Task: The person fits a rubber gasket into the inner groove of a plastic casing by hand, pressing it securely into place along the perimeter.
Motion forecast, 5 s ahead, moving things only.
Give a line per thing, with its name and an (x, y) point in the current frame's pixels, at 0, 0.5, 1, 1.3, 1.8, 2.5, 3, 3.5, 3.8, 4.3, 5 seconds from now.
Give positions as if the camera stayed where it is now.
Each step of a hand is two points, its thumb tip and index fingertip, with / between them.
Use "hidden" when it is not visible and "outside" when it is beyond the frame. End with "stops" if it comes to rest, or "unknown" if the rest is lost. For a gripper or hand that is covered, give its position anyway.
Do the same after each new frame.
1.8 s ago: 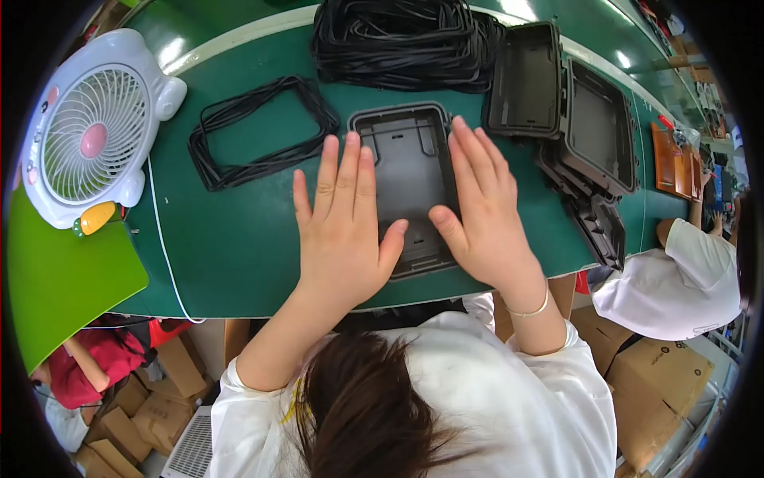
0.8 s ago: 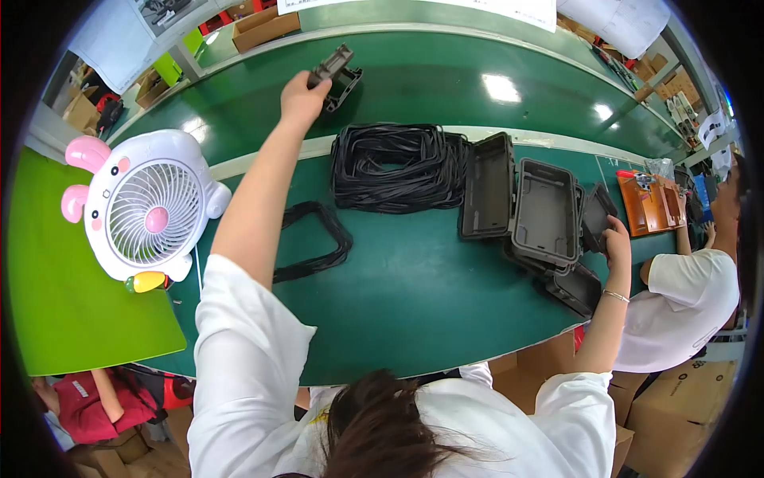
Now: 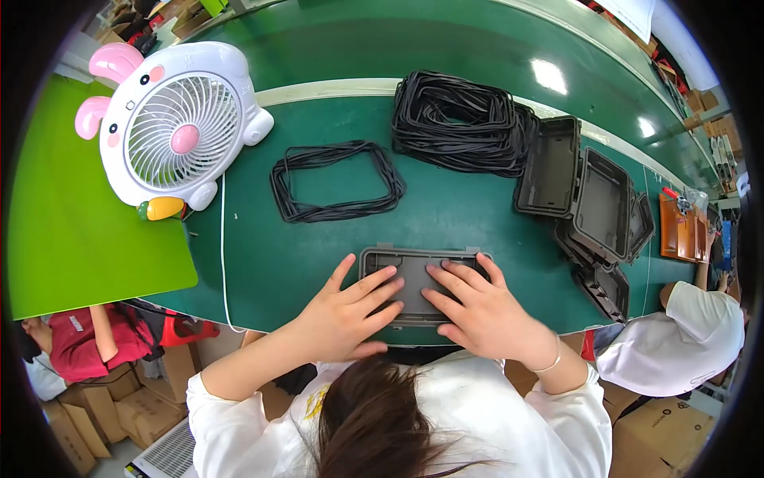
black rubber gasket: hidden hidden (315, 156) (398, 244) (425, 294) (421, 295) (415, 297) (434, 320) (427, 353) (416, 337) (425, 297)
left hand: (379, 336)/(390, 315) (305, 160)/(301, 148) (307, 158)/(304, 151) (307, 235)/(297, 226) (367, 277)/(364, 276) (354, 282)/(341, 280) (356, 311)/(344, 315) (372, 359)/(359, 346) (402, 402)/(393, 387) (302, 392)/(303, 373) (351, 312)/(349, 315)
right hand: (446, 321)/(437, 290) (383, 153)/(379, 146) (362, 155)/(362, 134) (436, 161)/(435, 154) (488, 287)/(486, 289) (495, 288)/(503, 290) (460, 289)/(466, 248) (477, 293)/(471, 259) (427, 314)/(427, 266) (488, 306)/(484, 298) (489, 266)/(494, 260)

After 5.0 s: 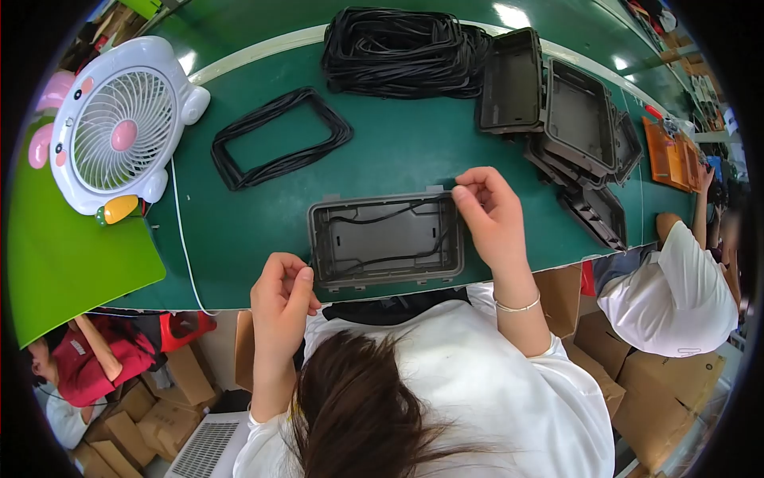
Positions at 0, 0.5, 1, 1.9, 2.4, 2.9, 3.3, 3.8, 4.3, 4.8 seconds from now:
dark plastic casing: (386, 240) (386, 240) (386, 239) (386, 237) (391, 234) (394, 232) (398, 238) (399, 242) stops
black rubber gasket: (384, 238) (385, 239) (386, 238) (386, 239) (391, 235) (394, 233) (399, 238) (399, 244) stops
left hand: (307, 268)/(306, 273) (312, 282)/(309, 292) (316, 275)/(314, 298) (321, 273)/(313, 295) (309, 263)/(319, 274) (325, 224)/(326, 187) (323, 235)/(326, 205) (329, 231)/(317, 225) (334, 229)/(317, 229) (338, 279)/(315, 291)
right hand: (455, 193)/(460, 186) (462, 201)/(468, 201) (455, 199)/(440, 192) (458, 194)/(443, 190) (459, 191)/(448, 180) (463, 234)/(468, 184) (478, 231)/(470, 184) (475, 255)/(485, 255) (483, 256)/(495, 262) (479, 256)/(491, 264)

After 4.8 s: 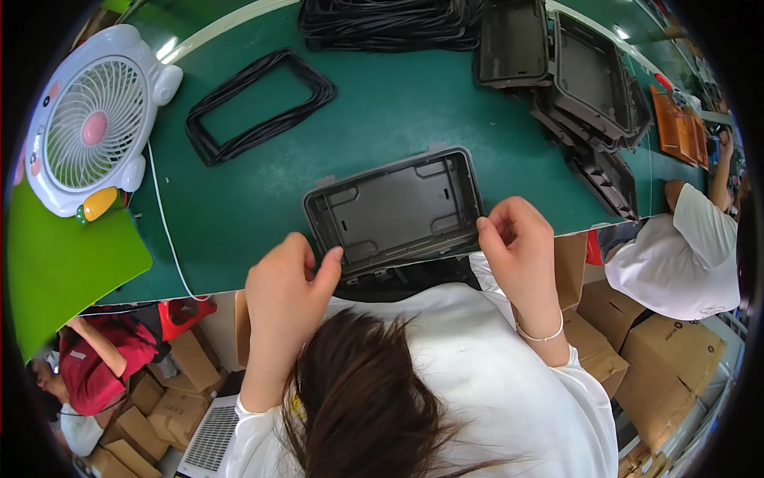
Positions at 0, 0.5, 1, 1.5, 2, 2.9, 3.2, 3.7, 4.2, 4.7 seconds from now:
dark plastic casing: (394, 212) (395, 212) (395, 211) (396, 207) (395, 206) (397, 207) (396, 208) (393, 209) (406, 208) (409, 190)
black rubber gasket: (394, 214) (395, 213) (395, 212) (396, 208) (395, 206) (397, 207) (396, 208) (393, 209) (406, 208) (409, 190)
left hand: (326, 253)/(301, 268) (335, 270)/(319, 288) (334, 265)/(331, 291) (335, 261)/(332, 282) (305, 200)/(291, 190) (314, 194)/(303, 214) (307, 196)/(308, 216) (297, 198)/(306, 220) (312, 188)/(305, 223) (304, 226)/(320, 250)
right hand: (484, 223)/(497, 231) (481, 223)/(489, 226) (481, 221)/(485, 226) (491, 195)/(480, 177) (487, 187)/(477, 163) (475, 191)/(470, 168) (476, 192)/(467, 169) (477, 190)/(468, 168) (481, 156)/(463, 142) (489, 161)/(471, 145)

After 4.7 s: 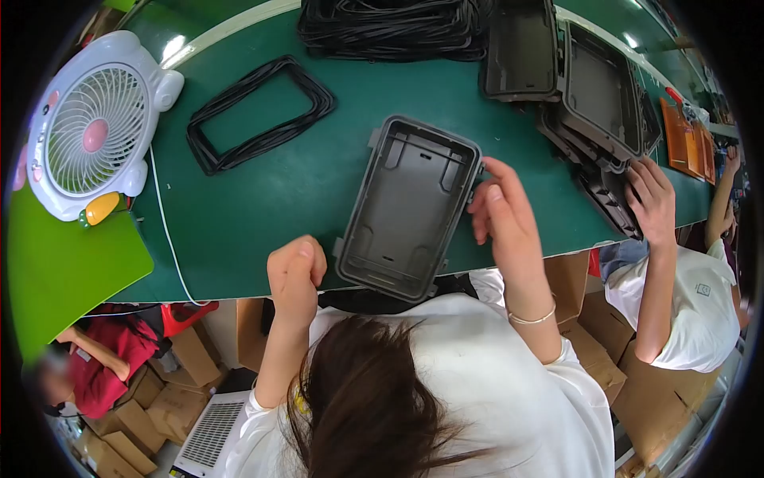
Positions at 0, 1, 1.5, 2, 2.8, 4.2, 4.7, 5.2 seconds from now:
dark plastic casing: (408, 208) (419, 211) (421, 209) (416, 201) (415, 184) stops
black rubber gasket: (408, 208) (419, 211) (421, 209) (416, 201) (415, 184) stops
left hand: (302, 242)/(318, 265) (366, 137)/(360, 174) (364, 160)/(358, 181) (376, 182)/(359, 215) (378, 193)/(359, 227) (395, 226)/(368, 247) (394, 239)/(370, 242) (392, 241)/(370, 245)
right hand: (491, 181)/(474, 162) (457, 129)/(435, 134) (468, 133)/(458, 117) (465, 160)/(449, 157) (469, 167)/(443, 167) (467, 183)/(461, 176) (475, 207)/(473, 194) (474, 222)/(466, 219)

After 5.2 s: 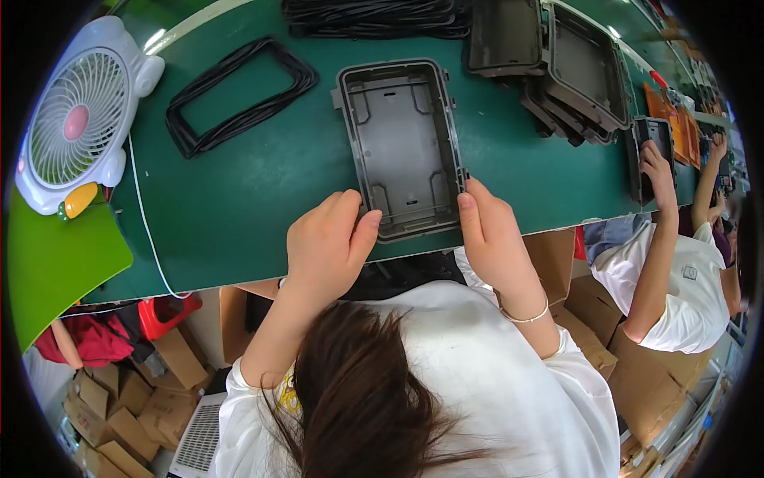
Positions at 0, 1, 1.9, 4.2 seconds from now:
left hand: (376, 214)/(353, 220) (372, 211)/(345, 229) (400, 240)/(366, 173) unknown
right hand: (461, 193)/(452, 192) (465, 167)/(460, 138) (460, 231)/(463, 183) unknown

